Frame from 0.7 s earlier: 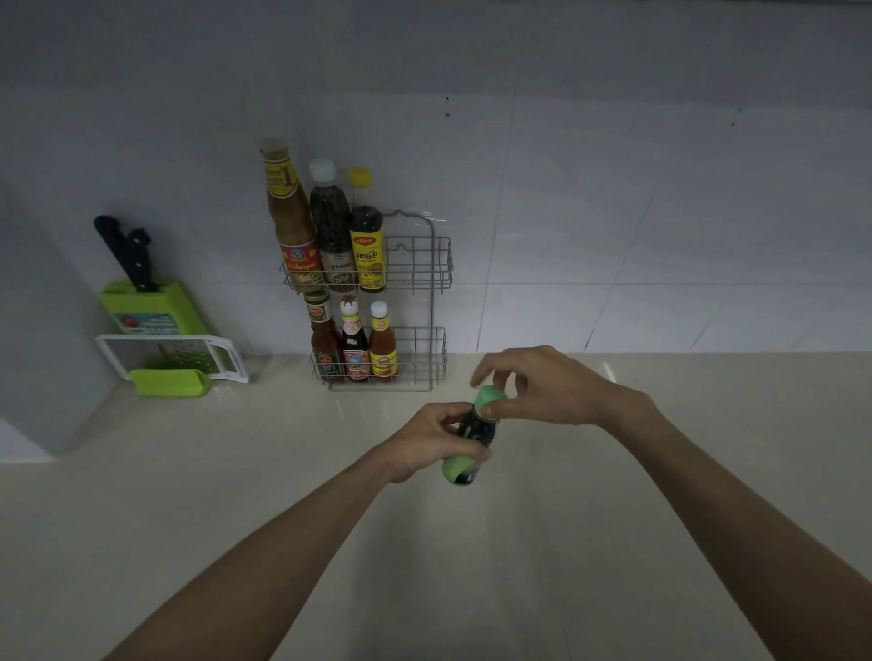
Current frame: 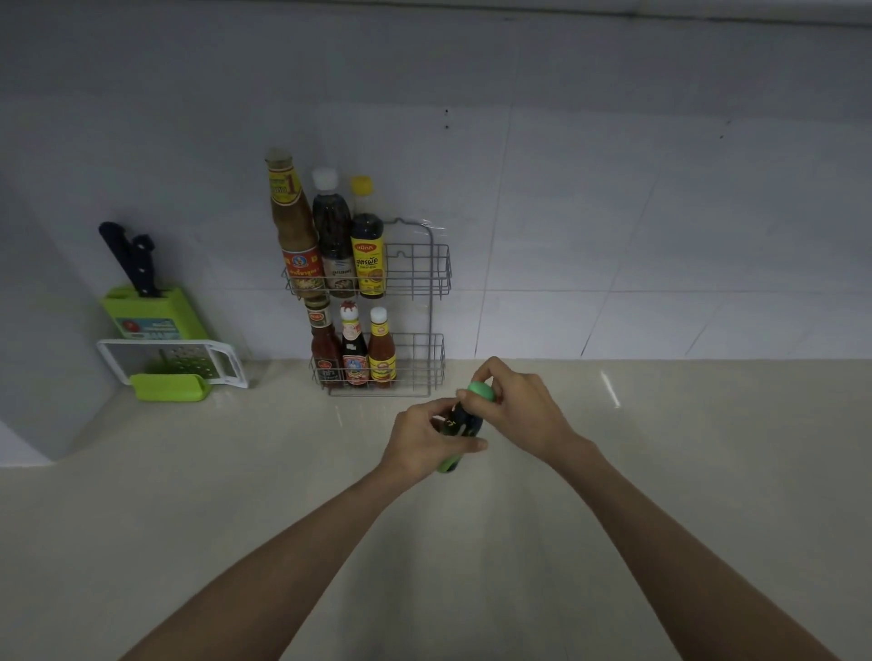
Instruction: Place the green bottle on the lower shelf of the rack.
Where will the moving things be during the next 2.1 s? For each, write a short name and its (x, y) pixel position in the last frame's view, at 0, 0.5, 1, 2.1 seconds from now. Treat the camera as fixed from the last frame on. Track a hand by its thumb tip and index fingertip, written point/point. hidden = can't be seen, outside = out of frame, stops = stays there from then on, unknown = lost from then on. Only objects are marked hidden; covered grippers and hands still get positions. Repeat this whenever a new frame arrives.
small dark sauce bottle with green cap and label: (463, 425) (445, 385) (423, 352) (405, 356)
left hand: (490, 443)/(473, 405) (452, 445)/(443, 415) (412, 410)/(389, 374) (376, 382)/(370, 348)
right hand: (463, 393)/(479, 387) (450, 343)/(442, 332) (415, 358)/(428, 338) (408, 365)/(413, 346)

